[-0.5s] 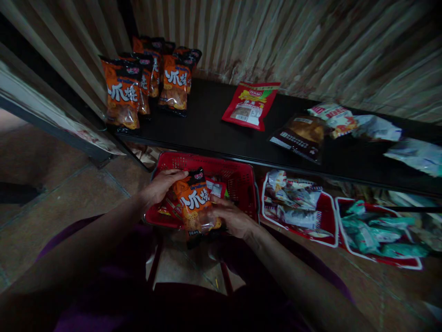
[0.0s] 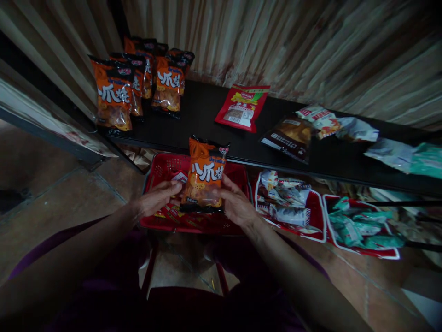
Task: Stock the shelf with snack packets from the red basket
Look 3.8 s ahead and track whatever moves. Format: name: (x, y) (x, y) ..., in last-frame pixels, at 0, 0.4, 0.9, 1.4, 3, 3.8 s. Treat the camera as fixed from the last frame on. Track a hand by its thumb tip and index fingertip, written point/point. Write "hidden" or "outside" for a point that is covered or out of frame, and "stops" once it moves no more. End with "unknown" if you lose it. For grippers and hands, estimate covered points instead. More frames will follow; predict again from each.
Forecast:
orange and black snack packet: (205, 175) (212, 161) (211, 160) (224, 161) (160, 98) (163, 102)
left hand: (181, 184)/(189, 188) (198, 194)/(203, 195) (203, 194)/(205, 196) (211, 195)/(209, 197) (148, 134)/(155, 125) (150, 133)/(155, 120)
right hand: (212, 191)/(211, 172) (215, 177)/(218, 162) (218, 169)/(219, 160) (232, 170)/(231, 161) unknown

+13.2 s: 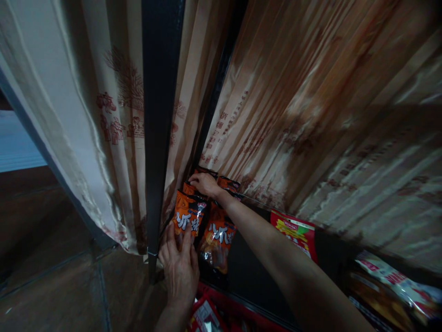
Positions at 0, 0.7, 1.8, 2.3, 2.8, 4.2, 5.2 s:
left hand: (187, 245)/(189, 226) (216, 277)/(231, 257) outside unknown
right hand: (191, 182)/(188, 182) (228, 196)/(223, 195) outside outside outside unknown

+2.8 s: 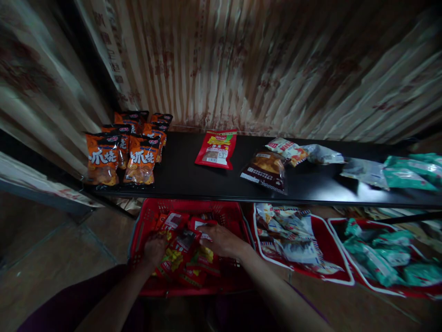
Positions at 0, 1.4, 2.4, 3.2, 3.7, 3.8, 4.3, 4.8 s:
red snack packet with yellow sticks pictured: hidden (174, 240) (188, 225) (186, 218) (186, 218) (186, 218) stops

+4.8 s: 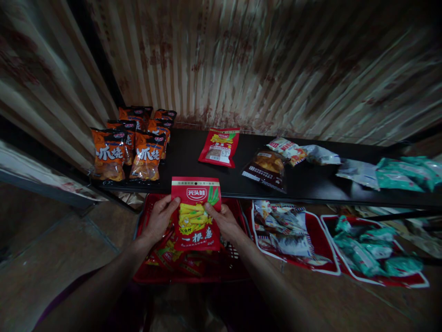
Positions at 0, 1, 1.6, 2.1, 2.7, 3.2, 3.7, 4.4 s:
red snack packet with yellow sticks pictured: (195, 214) (195, 214) (196, 194) (212, 179) (211, 173) (210, 173) (207, 172) (206, 172)
left hand: (181, 199)/(185, 197) (178, 195)/(180, 195) (177, 178)/(180, 178) (203, 202)/(204, 192) (200, 203)/(201, 193) (198, 204)/(199, 193) (196, 196)/(199, 192) (198, 195)/(200, 193)
right hand: (206, 206)/(199, 205) (206, 209)/(197, 206) (211, 223)/(207, 215) (222, 208)/(221, 204) (220, 202)/(220, 199) (214, 207)/(216, 199) (216, 205)/(219, 200) (210, 207)/(212, 205)

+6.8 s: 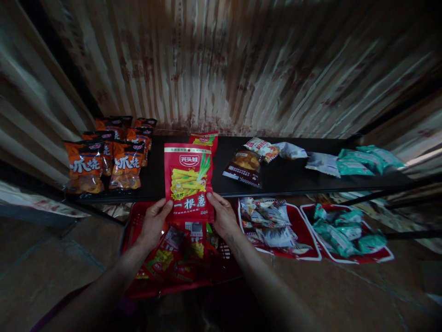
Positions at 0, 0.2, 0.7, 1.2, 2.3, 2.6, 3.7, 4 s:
red snack packet with yellow sticks pictured: (189, 184) (188, 185) (188, 184) (185, 184) (168, 202) (162, 201) (181, 210) (182, 216)
left hand: (174, 202)/(176, 200) (172, 203)/(175, 201) (173, 202)/(175, 204) (173, 206)/(169, 190) (155, 206)/(169, 199) (151, 200)/(168, 194) (173, 219)/(177, 213) (175, 224)/(179, 216)
right hand: (207, 195)/(205, 192) (207, 194)/(205, 193) (207, 192)/(206, 190) (204, 195)/(201, 194) (199, 207)/(200, 209) (181, 222)/(182, 223) (208, 196)/(203, 193) (207, 195)/(206, 191)

